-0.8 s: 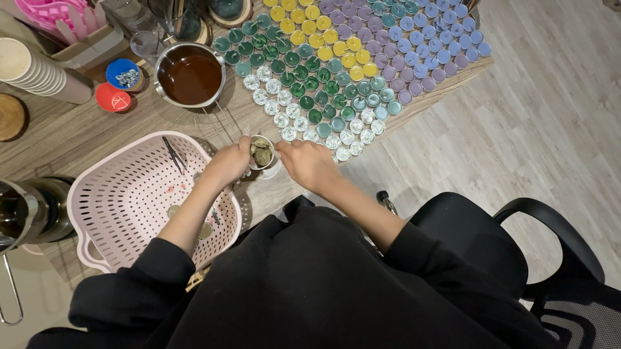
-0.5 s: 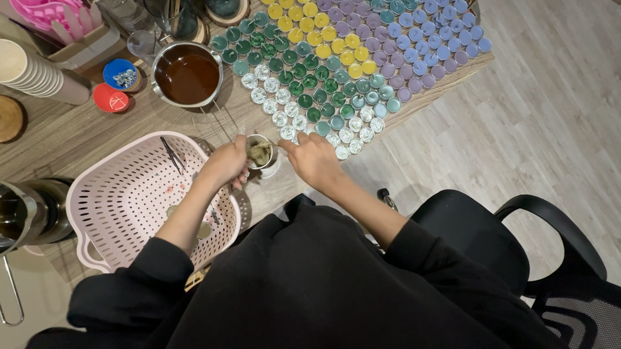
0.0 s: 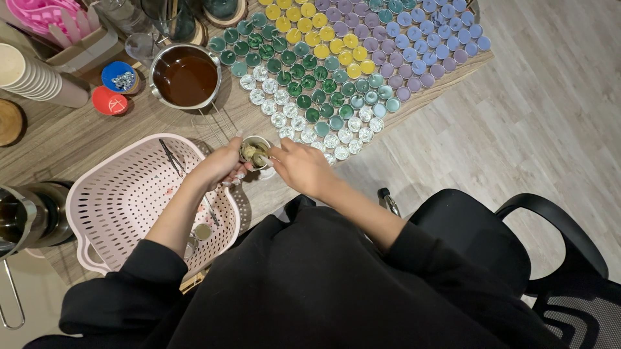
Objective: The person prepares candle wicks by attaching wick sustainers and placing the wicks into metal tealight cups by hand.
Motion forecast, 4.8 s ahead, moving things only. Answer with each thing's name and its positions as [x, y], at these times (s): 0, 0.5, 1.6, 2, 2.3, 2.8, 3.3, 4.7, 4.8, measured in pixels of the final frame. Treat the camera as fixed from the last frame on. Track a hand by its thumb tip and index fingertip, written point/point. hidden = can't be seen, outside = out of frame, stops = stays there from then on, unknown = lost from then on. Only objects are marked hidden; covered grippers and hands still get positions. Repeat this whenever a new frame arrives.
small wooden stirring stick: [263, 153] [265, 155] [259, 151] [262, 151] [268, 152] [255, 138] [267, 145] stops
white tealight candle: hidden hidden hidden hidden hidden [228, 147] [221, 161] [319, 176] [320, 176]
left hand: [238, 133]/[247, 169] [233, 135]/[240, 170] [238, 136]/[246, 171] [242, 136]/[241, 162] [239, 135]/[233, 151] [209, 144]/[241, 141] [201, 143]/[236, 160] [275, 163]/[261, 201] [265, 164]/[254, 204]
right hand: [271, 164]/[269, 153] [275, 161]/[273, 153] [271, 161]/[270, 156] [273, 161]/[273, 160] [278, 162]/[282, 154] [263, 145]/[258, 128] [262, 158]/[266, 129] [326, 179]/[323, 185] [329, 178]/[324, 184]

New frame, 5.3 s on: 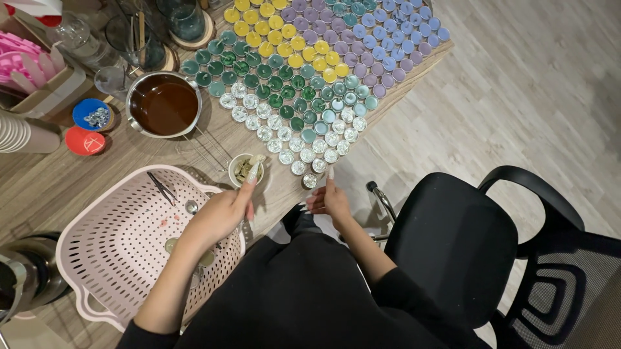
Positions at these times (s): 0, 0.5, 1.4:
left hand: [251, 177]/[246, 222] [237, 181]/[236, 224] [233, 185]/[230, 225]
right hand: [330, 178]/[316, 194] [307, 196]/[319, 171] [293, 205]/[303, 175]

